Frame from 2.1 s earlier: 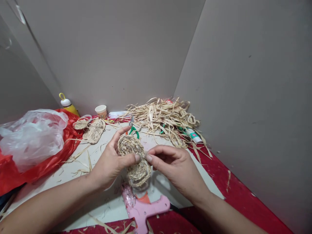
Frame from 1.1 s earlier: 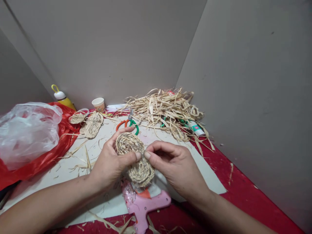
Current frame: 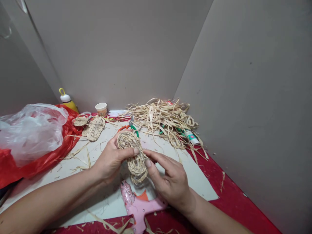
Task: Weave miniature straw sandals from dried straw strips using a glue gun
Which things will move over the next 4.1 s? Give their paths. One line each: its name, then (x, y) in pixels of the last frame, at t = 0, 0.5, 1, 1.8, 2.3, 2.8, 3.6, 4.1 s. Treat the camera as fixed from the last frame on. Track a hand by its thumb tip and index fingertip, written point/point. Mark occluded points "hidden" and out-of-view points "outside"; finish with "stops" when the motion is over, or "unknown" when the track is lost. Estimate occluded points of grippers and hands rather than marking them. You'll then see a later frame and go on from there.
woven straw sandal sole: (133, 155) (136, 160) (134, 156) (140, 167) (144, 173) (147, 163) (143, 154) (136, 139)
left hand: (141, 150)/(134, 134) (145, 156)/(136, 137) (141, 151)/(135, 135) (147, 164)/(141, 141) (141, 170)/(145, 143) (117, 132)/(116, 137) (138, 152)/(137, 142) (131, 142)/(128, 132)
right hand: (149, 161)/(141, 154) (149, 159)/(148, 163) (150, 148)/(148, 179) (143, 156)/(145, 158) (143, 157)/(145, 160) (153, 148)/(154, 150) (164, 137)/(157, 145) (145, 151)/(144, 142)

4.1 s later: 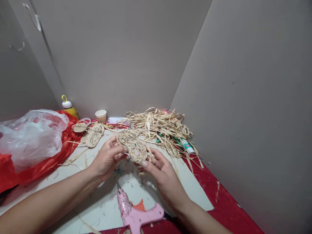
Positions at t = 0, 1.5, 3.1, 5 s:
woven straw sandal sole: (135, 147) (123, 142) (110, 128) (122, 139)
left hand: (130, 150)/(127, 139) (133, 146)/(130, 150) (122, 135)/(116, 141) (130, 148)/(125, 150)
right hand: (143, 159)/(142, 150) (141, 162)/(141, 160) (156, 222)/(144, 213) unknown

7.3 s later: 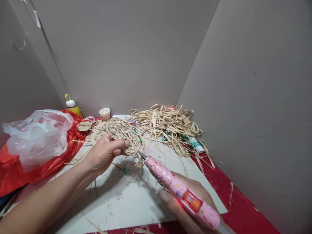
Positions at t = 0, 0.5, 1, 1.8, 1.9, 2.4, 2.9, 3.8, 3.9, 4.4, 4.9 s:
woven straw sandal sole: (124, 135) (125, 135) (125, 136) (123, 142) (125, 143) (128, 148) (130, 148) (133, 153) (133, 152) (137, 157) (149, 144)
pink hot glue gun: (180, 190) (178, 193) (166, 201) (148, 211) stops
left hand: (130, 144)/(123, 151) (130, 144)/(121, 152) (130, 144)/(121, 152) (133, 146)/(131, 143) (134, 147)/(132, 143) (138, 153)/(136, 151) (139, 154)/(137, 155) (140, 156)/(144, 159) (141, 156)/(145, 157) (144, 158)/(149, 156) (158, 145)/(144, 159)
right hand: (160, 189)/(149, 174) (158, 191)/(150, 182) unknown

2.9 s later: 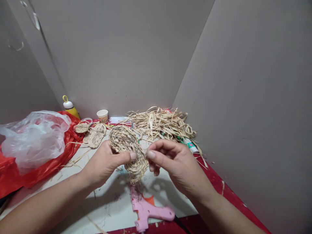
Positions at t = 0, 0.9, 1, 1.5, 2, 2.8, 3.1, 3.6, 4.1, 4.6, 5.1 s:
woven straw sandal sole: (129, 149) (132, 153) (133, 153) (137, 157) (147, 145) (145, 129) (145, 127) (143, 127) (141, 126) (151, 175) (146, 169)
left hand: (138, 155)/(136, 156) (139, 157)/(143, 159) (140, 156)/(144, 157) (143, 158)/(148, 156) (156, 145)/(143, 159) (159, 128)/(154, 128) (156, 125)/(153, 125) (158, 128)/(151, 125) (156, 127)/(149, 124) (172, 172)/(180, 161) (137, 163)/(147, 132)
right hand: (145, 153)/(148, 156) (147, 154)/(149, 157) (148, 151)/(151, 153) (157, 160)/(157, 158) (173, 147)/(176, 145) (176, 141)/(174, 142) (177, 138)/(174, 144) (174, 140)/(171, 140) (171, 140)/(170, 142) (177, 140)/(167, 146) (169, 149)/(167, 146)

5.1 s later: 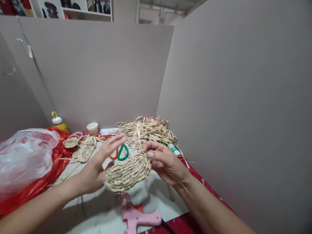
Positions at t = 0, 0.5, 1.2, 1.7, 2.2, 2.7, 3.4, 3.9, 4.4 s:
woven straw sandal sole: (128, 174) (133, 186) (126, 166) (131, 178) (133, 177) (132, 175) (135, 171) (142, 161) (144, 155)
left hand: (122, 170)/(127, 141) (131, 179)/(132, 169) (124, 162)/(121, 158) (121, 155)/(121, 154) (125, 160)/(123, 158) (125, 161)/(126, 154) (122, 160)/(122, 153) (110, 150)/(111, 160) (132, 176)/(130, 181)
right hand: (145, 154)/(144, 152) (137, 171)/(136, 166) (132, 162)/(132, 154) (131, 173)/(134, 175) (131, 175)/(130, 174) (131, 169)/(132, 174) (134, 165)/(132, 168) (141, 153)/(142, 157) (146, 144)/(146, 147)

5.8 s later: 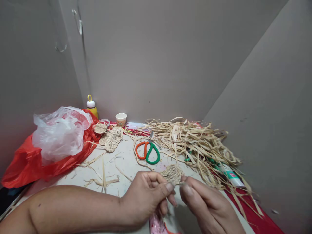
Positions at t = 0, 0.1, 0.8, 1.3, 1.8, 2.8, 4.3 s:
woven straw sandal sole: (173, 174) (173, 174) (173, 174) (173, 174) (173, 174) (176, 174) (163, 165)
left hand: (174, 180)/(169, 196) (175, 181)/(168, 191) (172, 174)/(158, 200) (172, 164)/(165, 184) (160, 151)/(156, 151) (172, 183)/(166, 176) (187, 183)/(175, 186)
right hand: (181, 185)/(187, 206) (183, 181)/(185, 194) (176, 183)/(174, 186) (249, 159)/(245, 169) (203, 160)/(200, 153) (191, 163)/(193, 147) (204, 165)/(186, 181)

